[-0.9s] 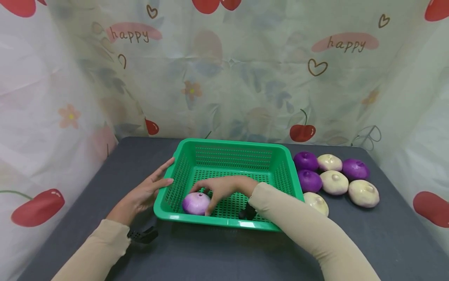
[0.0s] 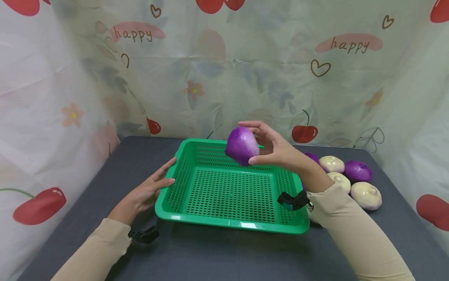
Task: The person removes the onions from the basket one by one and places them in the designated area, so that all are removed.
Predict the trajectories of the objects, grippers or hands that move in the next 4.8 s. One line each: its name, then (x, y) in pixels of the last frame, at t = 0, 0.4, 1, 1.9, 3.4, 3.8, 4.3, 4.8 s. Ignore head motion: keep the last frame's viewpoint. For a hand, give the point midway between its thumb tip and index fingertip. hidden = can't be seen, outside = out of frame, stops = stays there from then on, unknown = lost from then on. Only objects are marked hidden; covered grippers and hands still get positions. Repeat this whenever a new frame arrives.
purple onion: (242, 146) (286, 150) (345, 174) (351, 210) (345, 210) (345, 210) (345, 210) hidden
right hand: (242, 143) (286, 144) (344, 169) (350, 206) (346, 210) stops

